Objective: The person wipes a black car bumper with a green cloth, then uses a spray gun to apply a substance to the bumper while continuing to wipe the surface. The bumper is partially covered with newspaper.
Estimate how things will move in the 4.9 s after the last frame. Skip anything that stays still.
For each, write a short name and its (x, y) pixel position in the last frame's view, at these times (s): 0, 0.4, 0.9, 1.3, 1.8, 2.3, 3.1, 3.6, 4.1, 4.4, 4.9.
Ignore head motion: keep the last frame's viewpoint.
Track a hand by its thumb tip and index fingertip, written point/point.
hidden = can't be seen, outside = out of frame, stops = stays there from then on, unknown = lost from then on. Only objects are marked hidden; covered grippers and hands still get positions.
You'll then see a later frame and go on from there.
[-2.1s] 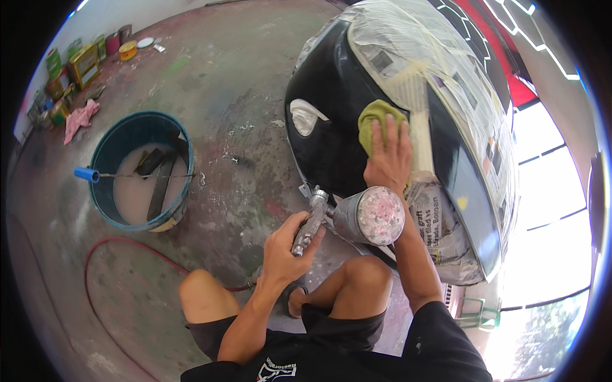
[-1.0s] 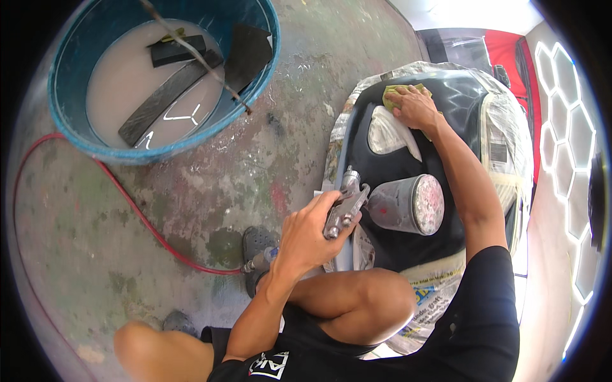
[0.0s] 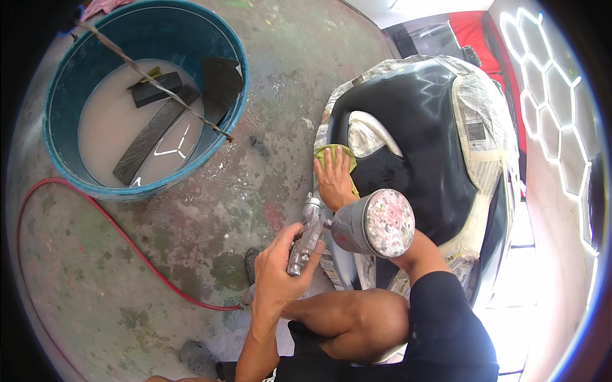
green cloth: (335, 158) (331, 124) (330, 132) (334, 156) (366, 171) (341, 155) (335, 152) (331, 150) (342, 120) (328, 158) (368, 178)
metal spray gun with paint cup: (352, 227) (347, 229) (340, 230) (353, 242) (352, 257) (352, 246) (362, 164) (360, 176) (346, 185) (344, 194) (310, 225)
right hand: (321, 174)/(319, 155) (324, 138)/(326, 122) (327, 134)/(335, 118) (331, 157)/(335, 146) (363, 169)/(366, 159) (339, 172)/(339, 152) (338, 192)/(339, 175) (322, 167)/(324, 148) (331, 120)/(337, 110) (321, 179)/(319, 166) (376, 186)/(376, 176)

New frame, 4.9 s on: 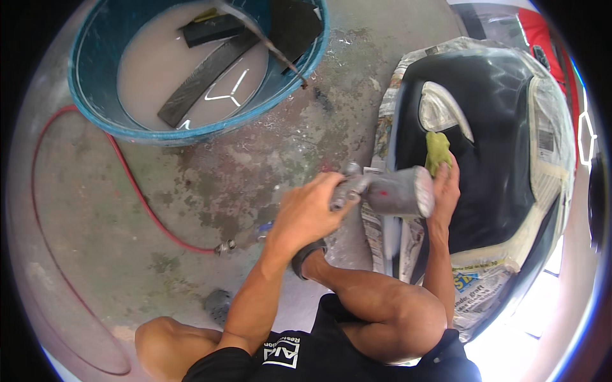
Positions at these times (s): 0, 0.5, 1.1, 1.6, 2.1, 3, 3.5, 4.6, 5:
green cloth: (437, 153) (397, 201) (389, 136) (397, 129) (398, 120) (409, 146) (453, 143) (328, 242) (328, 254)
metal spray gun with paint cup: (378, 192) (283, 190) (347, 172) (347, 172) (347, 172) (347, 172) (347, 172) (274, 196) (356, 219)
left hand: (357, 197)/(338, 180) (263, 212)/(246, 180) (403, 120)/(401, 115) (418, 115)/(409, 111) (418, 107)/(411, 102) (423, 128)/(418, 129) (467, 113)/(460, 113) (236, 213)/(230, 180) (300, 218)/(296, 199)
right hand: (445, 163)/(446, 153) (428, 196)/(411, 188) (367, 225)/(358, 213) (363, 232)/(356, 220) (362, 233)/(356, 221) (356, 237)/(349, 225) (353, 236)/(346, 224) (339, 230)/(317, 232) (326, 238)/(316, 227)

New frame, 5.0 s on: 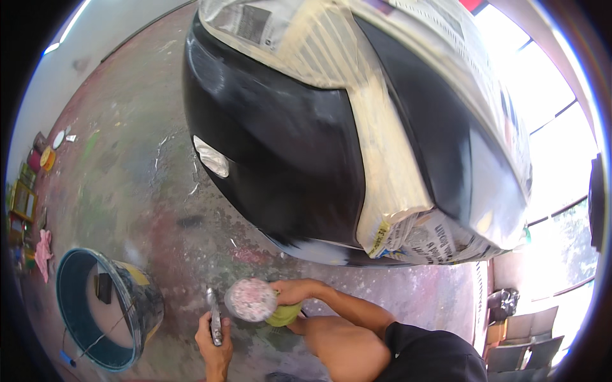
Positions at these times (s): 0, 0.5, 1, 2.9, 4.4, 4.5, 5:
green cloth: (284, 311) (414, 344) (374, 96) (510, 226) (496, 216) (496, 214) (493, 209)
metal spray gun with paint cup: (237, 305) hidden hidden (553, 267) (523, 247) (523, 246) (527, 237)
left hand: (225, 322)/(213, 315) (376, 374)/(355, 336) outside (541, 280)/(536, 277) (523, 252)/(522, 250) stops
right hand: (268, 307)/(260, 303) (392, 340)/(385, 298) (412, 125)/(371, 97) (504, 238)/(513, 223) (497, 215)/(496, 215) (497, 214)/(496, 213) (494, 208)/(493, 204)

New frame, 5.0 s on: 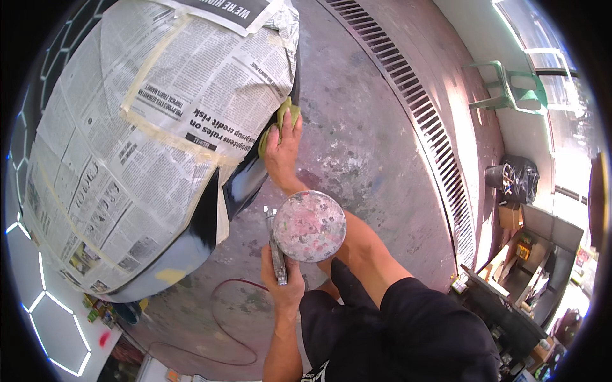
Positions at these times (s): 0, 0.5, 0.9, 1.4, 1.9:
green cloth: (279, 124) (264, 145) (234, 176) (247, 155) (230, 199)
metal spray gun with paint cup: (299, 231) (316, 202) (314, 197) (304, 192) (285, 215)
left hand: (292, 250)/(283, 244) (308, 225)/(294, 222) (307, 213)/(291, 213) (304, 209)/(293, 206) (292, 224)/(285, 217)
right hand: (275, 127)/(289, 107) (262, 160)/(259, 144) (254, 173)/(235, 177) (246, 153)/(233, 149) (243, 192)/(229, 202)

